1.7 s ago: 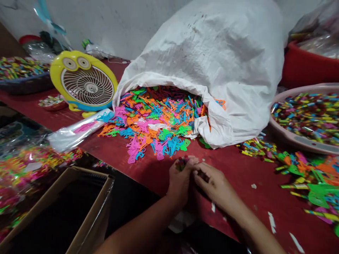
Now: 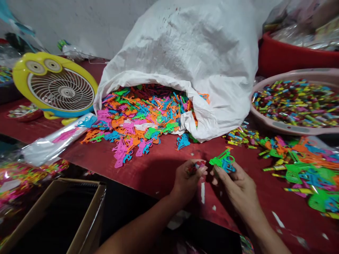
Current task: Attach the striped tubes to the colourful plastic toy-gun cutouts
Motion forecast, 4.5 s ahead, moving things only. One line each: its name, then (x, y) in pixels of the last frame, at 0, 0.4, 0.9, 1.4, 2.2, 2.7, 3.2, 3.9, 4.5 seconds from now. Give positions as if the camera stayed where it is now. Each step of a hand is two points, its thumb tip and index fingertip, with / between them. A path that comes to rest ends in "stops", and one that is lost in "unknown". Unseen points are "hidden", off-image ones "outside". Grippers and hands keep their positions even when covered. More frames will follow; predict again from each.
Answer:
bunch of striped tubes: (197, 167) (201, 169) (202, 178) (176, 158) (181, 162) (196, 166) (197, 166) (199, 170) (198, 171)
blue toy-gun cutout: (228, 166) (227, 169) (232, 174) (220, 167) (204, 159) (210, 172) (215, 164) (216, 166) (218, 174)
blue toy-gun cutout: (183, 141) (183, 141) (183, 141) (183, 141) (206, 161) (210, 167) (221, 161) (222, 161) (224, 170)
left hand: (207, 168)/(206, 165) (210, 170)/(213, 171) (216, 179)/(222, 186) (186, 156)/(185, 152) (191, 160)/(191, 159) (208, 166)/(203, 164) (205, 167)/(205, 165) (206, 170)/(209, 170) (205, 170)/(209, 169)
right hand: (217, 169)/(216, 169) (217, 171)/(214, 179) (217, 175)/(217, 191) (289, 153)/(277, 159) (205, 160)/(211, 161) (212, 173)/(216, 180) (221, 170)/(219, 171) (222, 171)/(219, 173) (216, 174)/(216, 181)

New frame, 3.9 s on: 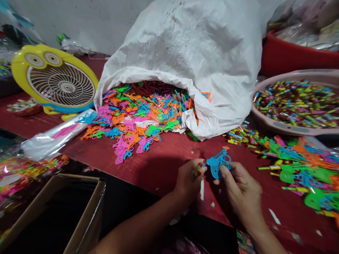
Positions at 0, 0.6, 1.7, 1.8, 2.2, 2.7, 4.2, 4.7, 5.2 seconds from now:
bunch of striped tubes: (199, 168) (198, 168) (182, 156) (182, 155) (175, 154) (183, 158) (200, 168) (182, 155) (176, 153)
blue toy-gun cutout: (218, 164) (219, 172) (280, 173) (288, 173) (288, 173) (288, 173) (288, 173) hidden hidden
blue toy-gun cutout: (222, 159) (224, 168) hidden hidden hidden hidden hidden hidden hidden
green toy-gun cutout: (171, 126) (171, 126) (171, 126) (171, 126) (167, 130) (200, 153) (216, 162) hidden hidden
left hand: (207, 168)/(209, 168) (205, 167)/(209, 167) (189, 159)/(188, 152) (186, 156)/(187, 158) (180, 151)/(183, 150) (190, 156)/(192, 158) (206, 171)/(208, 167) (185, 154)/(188, 152) (178, 150)/(181, 156)
right hand: (222, 169)/(219, 171) (216, 172)/(215, 179) unknown

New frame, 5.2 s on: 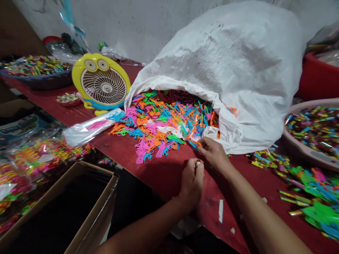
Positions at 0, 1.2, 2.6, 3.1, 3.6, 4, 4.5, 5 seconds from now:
bunch of striped tubes: (197, 165) (214, 174) (220, 179) (221, 180) (220, 184) (222, 184) (228, 187) hidden
orange toy-gun cutout: (195, 143) (229, 192) (246, 194) (252, 198) (244, 193) (244, 194) (247, 192) outside
blue toy-gun cutout: (192, 143) (225, 183) (240, 190) (257, 203) (252, 196) (252, 195) (255, 193) hidden
left hand: (200, 162)/(202, 169) (225, 178)/(222, 175) (230, 183)/(226, 180) (233, 186)/(229, 181) (229, 188)/(231, 183) (228, 188)/(232, 184) (228, 190)/(235, 192) (247, 186)/(253, 182)
right hand: (196, 145)/(197, 146) (239, 190)/(229, 179) (236, 195)/(236, 190) (247, 197)/(245, 195) (241, 192)/(238, 197) (242, 194)/(240, 200) (240, 190)/(240, 196) outside

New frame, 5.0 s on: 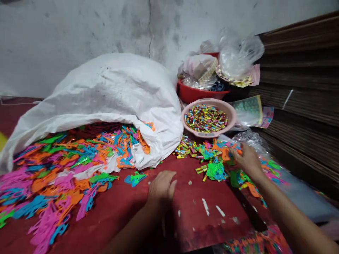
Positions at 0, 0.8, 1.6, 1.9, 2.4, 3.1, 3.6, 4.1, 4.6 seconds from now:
bunch of striped tubes: (184, 147) (184, 147) (174, 152) (164, 165) (170, 165) (172, 170) (172, 165) (165, 170) (165, 175)
left hand: (173, 182)/(176, 176) (162, 146)/(170, 136) (161, 144)/(168, 134) (160, 154)/(165, 145) (178, 181)/(175, 176) (176, 182)/(175, 181) (179, 178)/(180, 178) (170, 174)/(168, 180) (176, 176)/(174, 180)

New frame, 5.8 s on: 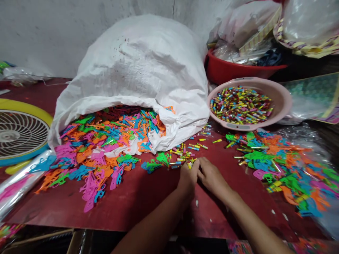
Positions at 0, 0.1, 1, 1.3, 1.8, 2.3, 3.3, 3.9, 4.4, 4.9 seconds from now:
bunch of striped tubes: (190, 163) (186, 161) (186, 163) (184, 170) (188, 178) (176, 172) (165, 170) (164, 173) (165, 178) (162, 183)
left hand: (201, 160)/(199, 163) (195, 158)/(194, 162) (195, 163)/(190, 162) (194, 172)/(190, 173) (188, 182)/(187, 181) (185, 177)/(180, 173) (175, 175)/(170, 173) (173, 181)/(170, 174) (174, 177)/(172, 176) (173, 177)/(172, 174)
right hand: (196, 167)/(196, 167) (194, 170)/(191, 166) (203, 163)/(195, 162) (197, 168)/(191, 155) (194, 183)/(193, 186) (194, 163)/(194, 162) (195, 161)/(194, 162) (184, 164)/(182, 163) (192, 169)/(195, 171) (172, 189)/(170, 181)

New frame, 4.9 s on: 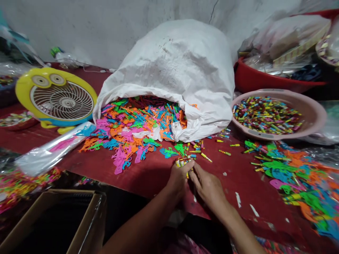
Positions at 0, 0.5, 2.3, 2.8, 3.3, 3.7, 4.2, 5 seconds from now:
bunch of striped tubes: (183, 166) (172, 172) (147, 173) (132, 179) (148, 168) (157, 165) (157, 163) (173, 161)
pink toy-gun cutout: hidden hidden (112, 164) (130, 158) (162, 161) (170, 160) (170, 160) (194, 167)
left hand: (195, 161)/(192, 161) (183, 168)/(180, 168) (162, 180)/(159, 176) (148, 178)/(141, 170) (163, 170)/(164, 169) (168, 166)/(161, 164) (166, 164)/(160, 159) (184, 162)/(178, 157)
right hand: (191, 173)/(188, 167) (201, 163)/(200, 163) (151, 167)/(141, 154) (144, 161)/(134, 158) (186, 159)/(179, 152) (175, 162)/(175, 161) (181, 161)/(184, 163) (199, 176)/(200, 179)

